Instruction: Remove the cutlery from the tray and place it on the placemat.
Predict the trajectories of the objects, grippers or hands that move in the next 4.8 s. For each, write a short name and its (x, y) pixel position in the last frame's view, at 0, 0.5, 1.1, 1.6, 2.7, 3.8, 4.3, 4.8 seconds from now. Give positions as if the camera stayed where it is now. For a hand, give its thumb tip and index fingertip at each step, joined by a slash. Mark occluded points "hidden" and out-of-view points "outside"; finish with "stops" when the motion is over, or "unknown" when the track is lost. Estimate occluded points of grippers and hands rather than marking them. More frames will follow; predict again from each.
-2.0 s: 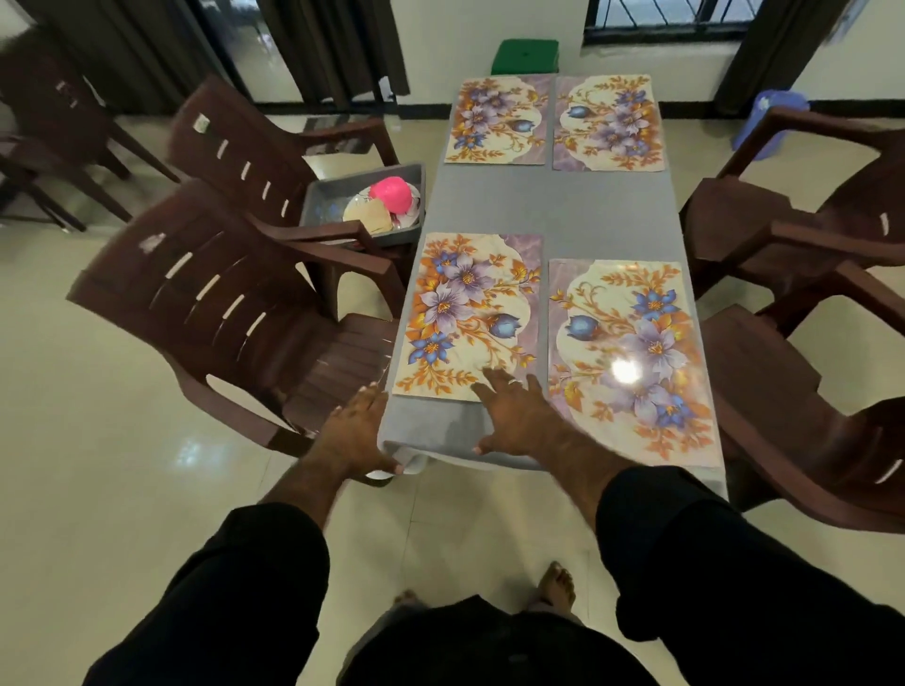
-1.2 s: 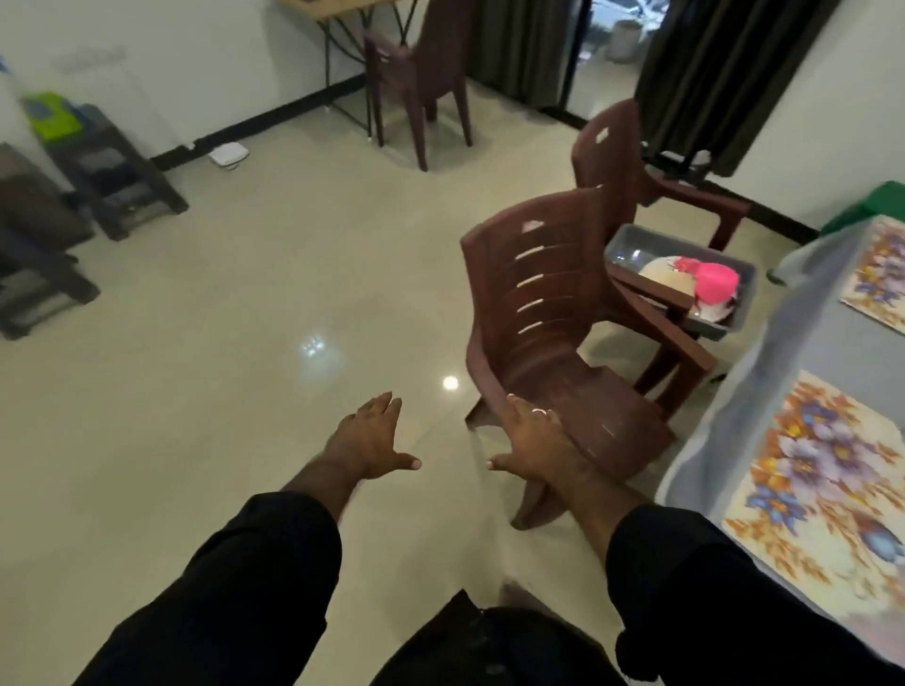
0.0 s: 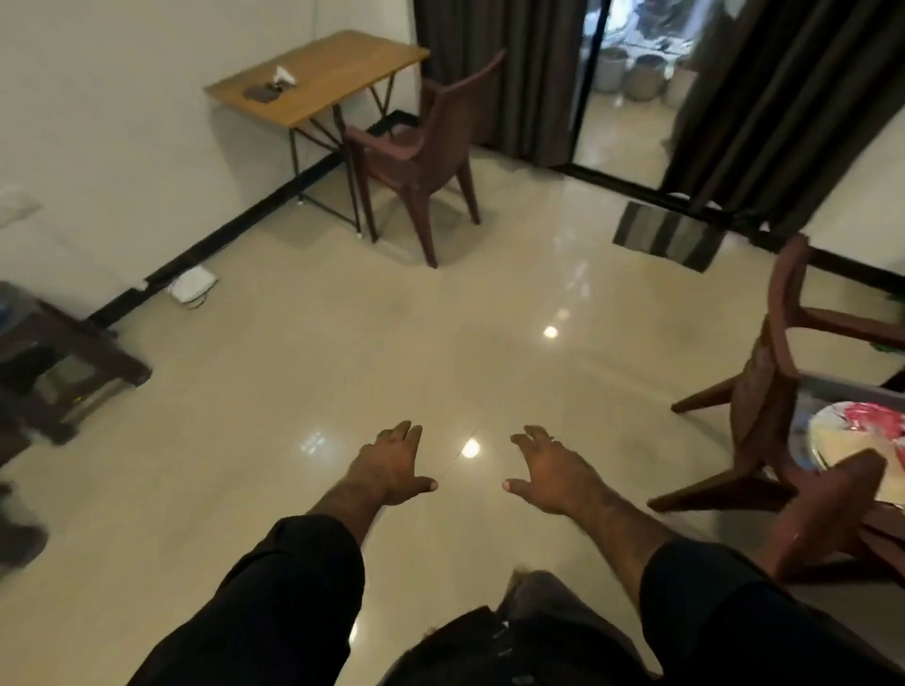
left hand: (436, 481)/(416, 421) (513, 299)/(503, 261) (616, 193)/(629, 170) (728, 169)/(747, 154) outside outside outside outside
right hand: (503, 483)/(517, 438) (569, 311)/(583, 288) (657, 208)/(680, 205) (758, 187)/(784, 194) outside outside outside outside

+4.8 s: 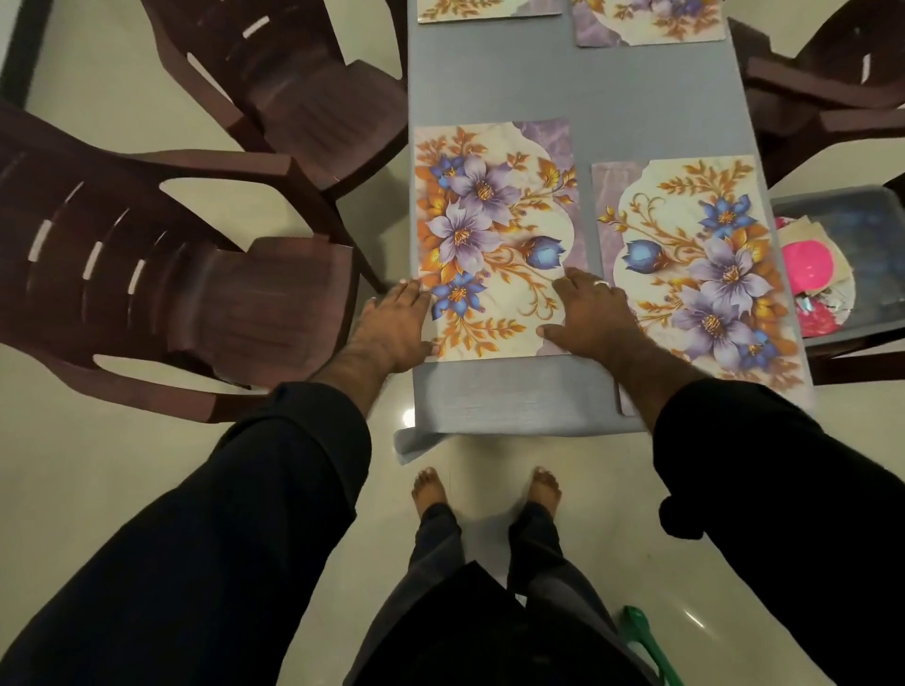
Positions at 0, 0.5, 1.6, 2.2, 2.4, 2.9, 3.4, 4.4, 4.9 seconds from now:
floral placemat: (696, 276) (696, 276) (696, 276) (696, 280) (698, 274) (699, 267) (702, 280) (717, 282) (717, 284)
left hand: (442, 347)/(428, 287) (444, 350)/(426, 291) (494, 331)/(480, 267) (652, 344)/(627, 278) (649, 339)/(625, 272) (657, 340)/(626, 270) (660, 353)/(627, 285) (664, 338)/(636, 270) (663, 346)/(640, 276)
right hand: (535, 328)/(557, 279) (546, 339)/(565, 277) (644, 335)/(673, 271) (758, 319)/(762, 267) (766, 315)/(771, 257) (769, 310)/(770, 250) (770, 325)/(770, 264) (787, 309)/(793, 251) (789, 327)/(794, 266)

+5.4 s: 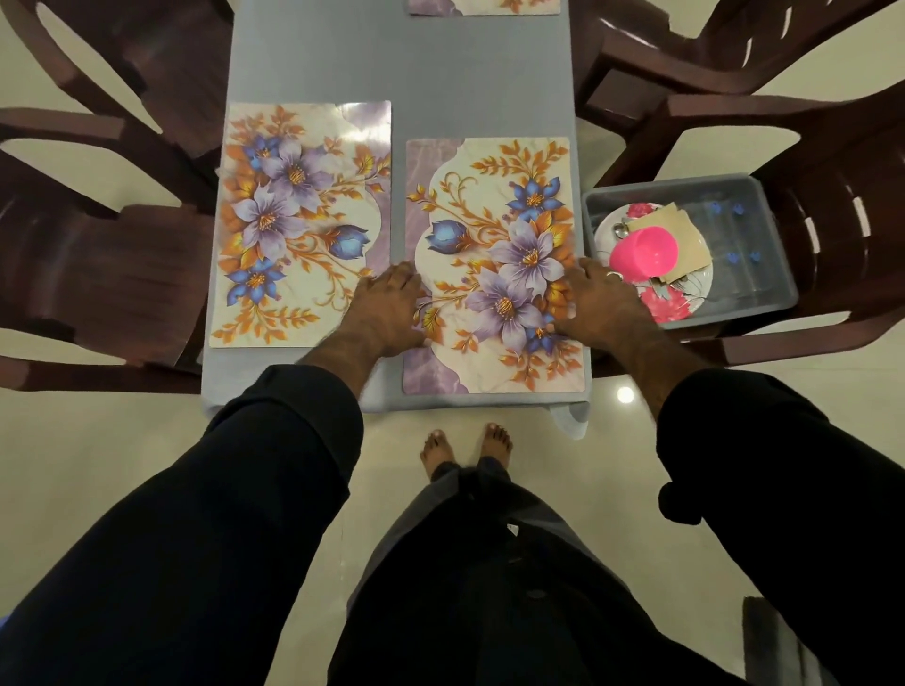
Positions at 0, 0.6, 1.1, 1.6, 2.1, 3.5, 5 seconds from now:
pink plastic bowls: (645, 253) (645, 253) (645, 253) (645, 253) (645, 253) (742, 226) (790, 227)
left hand: (434, 337)/(417, 270) (434, 338)/(417, 271) (448, 316)/(423, 247) (583, 293)/(567, 231) (707, 289)/(681, 236) (722, 236)/(703, 221) (668, 240)/(632, 229)
right hand: (545, 329)/(566, 264) (546, 329)/(564, 261) (565, 310)/(587, 253) (695, 301)/(714, 248) (814, 293)/(824, 255) (744, 234)/(742, 228) (699, 256)/(690, 249)

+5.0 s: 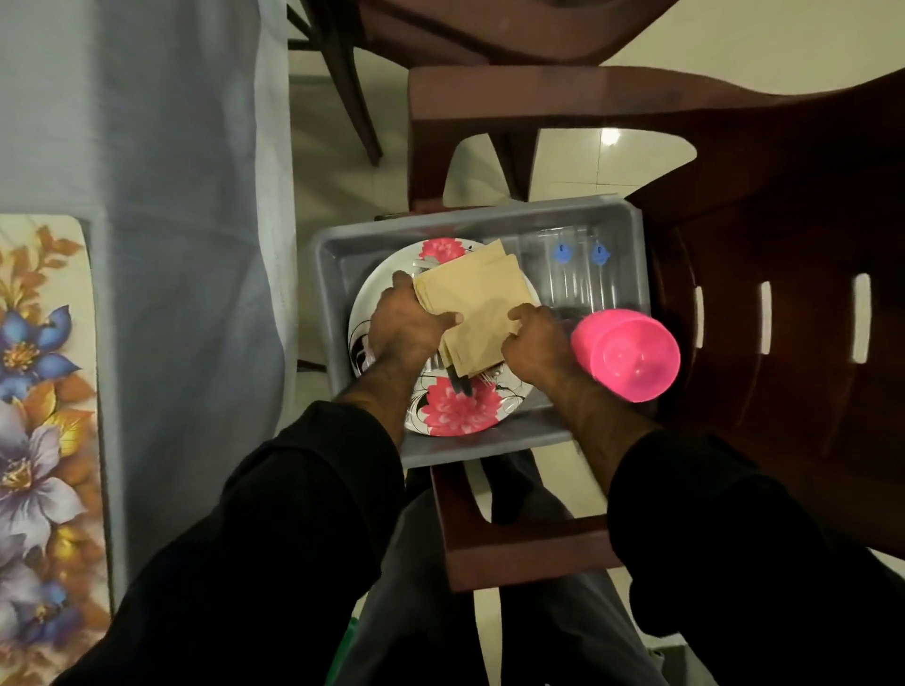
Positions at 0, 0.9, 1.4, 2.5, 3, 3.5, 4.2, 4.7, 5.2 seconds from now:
beige napkins: (477, 303) (462, 277) (603, 252) stops
steel table knife: hidden hidden hidden hidden hidden (487, 341) (478, 341) (484, 354) (477, 374)
steel spoon: hidden hidden hidden (435, 329) (424, 333) (443, 329) (416, 332) (397, 335) (401, 369)
left hand: (464, 317)/(415, 290) (419, 290)/(419, 266) (473, 263)/(472, 252) (403, 347)/(395, 340) (407, 349)/(404, 347) (426, 340)/(409, 328) (405, 352)/(401, 352) (395, 370)/(394, 355) (393, 409)/(395, 392)
right hand: (511, 346)/(511, 322) (491, 276)/(488, 254) (632, 252)/(643, 229) (480, 332)/(493, 315) (482, 323)/(488, 326) (508, 361)/(508, 349) (477, 373)/(484, 370) (481, 384)/(496, 379) (492, 406)/(496, 406)

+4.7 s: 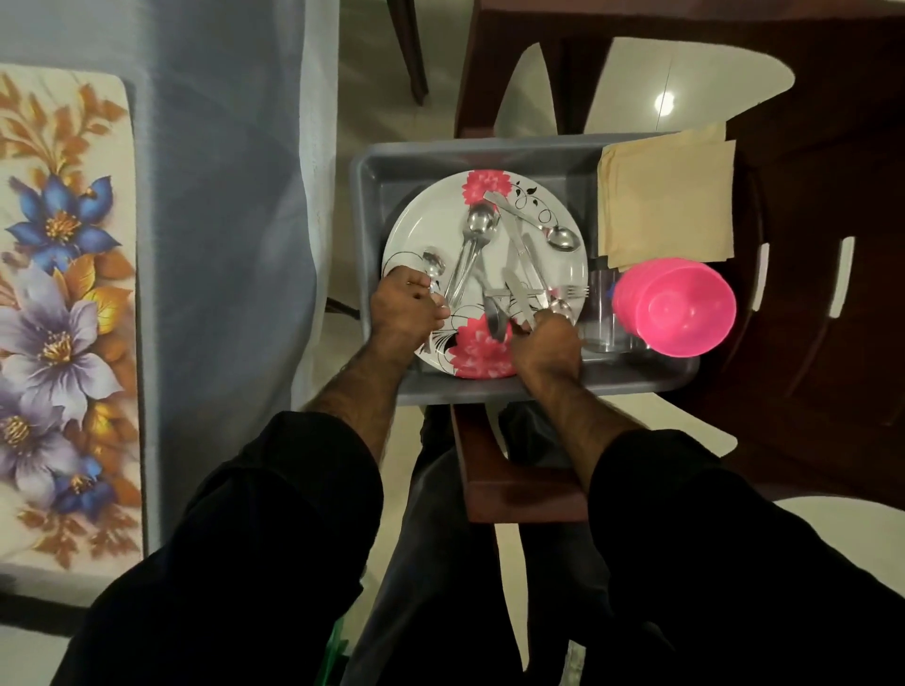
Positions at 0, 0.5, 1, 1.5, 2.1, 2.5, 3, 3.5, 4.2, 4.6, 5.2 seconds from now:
steel table knife: (519, 300) (511, 316) (460, 302) (94, 452) outside (14, 552) outside outside (10, 546) (15, 545) (20, 547)
steel spoon: (431, 269) (433, 305) (314, 321) outside outside outside outside outside outside outside outside
steel fork: hidden (453, 292) (399, 330) hidden hidden hidden hidden hidden hidden hidden outside
left hand: (426, 306)/(426, 290) (421, 344)/(425, 326) (402, 330)/(390, 335) outside outside outside outside outside outside outside outside
right hand: (513, 331)/(528, 327) (523, 352)/(527, 353) (467, 403)/(474, 392) (167, 497)/(128, 515) outside (53, 567)/(59, 562) (9, 561)/(24, 563) (59, 518)/(63, 439) (32, 571)/(38, 556) (34, 578)/(41, 561) outside

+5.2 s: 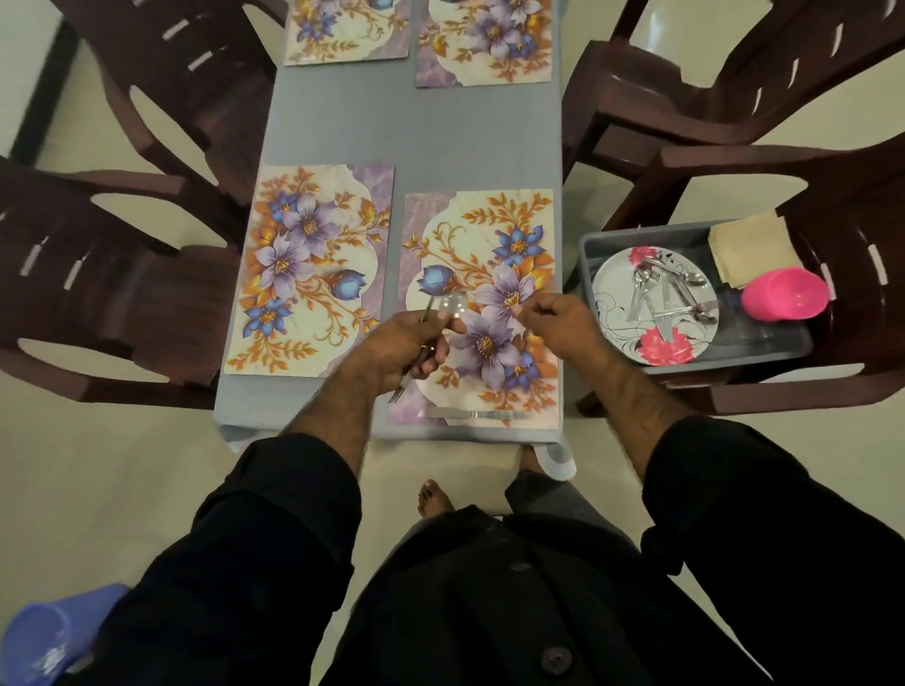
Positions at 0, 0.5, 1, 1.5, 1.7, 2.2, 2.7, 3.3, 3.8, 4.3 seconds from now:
steel spoon: (447, 314) (498, 286) (467, 274) (459, 223) (464, 204) (468, 196) stops
steel fork: (427, 314) (427, 343) (407, 260) (435, 212) (428, 190) (423, 196) (421, 190) (460, 218) (509, 206) (467, 234)
left hand: (443, 312)/(457, 334) (436, 284)/(460, 318) (419, 257)/(419, 281) (446, 238)/(441, 236) (438, 214)/(438, 218) (433, 210)/(433, 216) (425, 184)/(426, 206) (438, 200)/(438, 200) (475, 230)/(471, 242) (458, 226)/(454, 237)
right hand: (519, 315)/(520, 321) (523, 257)/(509, 261) (492, 290)/(478, 265) (478, 239)/(481, 220) (492, 224)/(493, 212) (509, 204)/(517, 198) (517, 202)/(531, 183) (483, 227)/(479, 230) (517, 182)/(500, 197) (491, 234)/(481, 230)

